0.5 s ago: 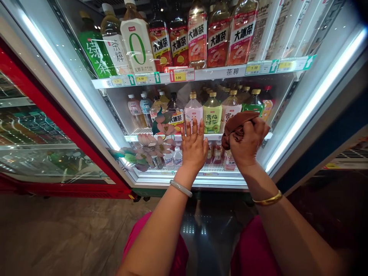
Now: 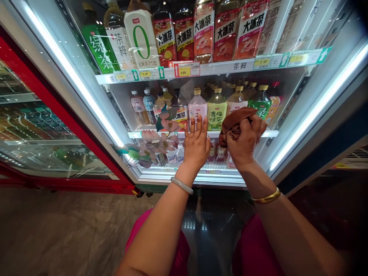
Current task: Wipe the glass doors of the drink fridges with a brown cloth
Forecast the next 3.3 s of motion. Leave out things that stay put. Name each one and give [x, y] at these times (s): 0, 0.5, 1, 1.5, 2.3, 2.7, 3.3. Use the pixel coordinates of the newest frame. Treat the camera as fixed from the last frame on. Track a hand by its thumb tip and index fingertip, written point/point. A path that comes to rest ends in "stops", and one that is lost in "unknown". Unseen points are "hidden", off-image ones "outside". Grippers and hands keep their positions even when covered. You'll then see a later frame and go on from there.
brown cloth: [234, 123] [228, 127] [219, 119] [214, 118] [227, 122] [226, 126] [253, 122]
left hand: [206, 138]/[206, 117] [195, 134]/[193, 113] [187, 132]/[182, 111] [186, 134]/[182, 112] [205, 136]/[205, 114] [214, 133]/[213, 114] [216, 132]/[216, 113]
right hand: [226, 131]/[229, 124] [221, 134]/[223, 126] [212, 131]/[214, 121] [210, 129]/[208, 120] [227, 130]/[227, 123] [229, 133]/[228, 127] [247, 129]/[256, 115]

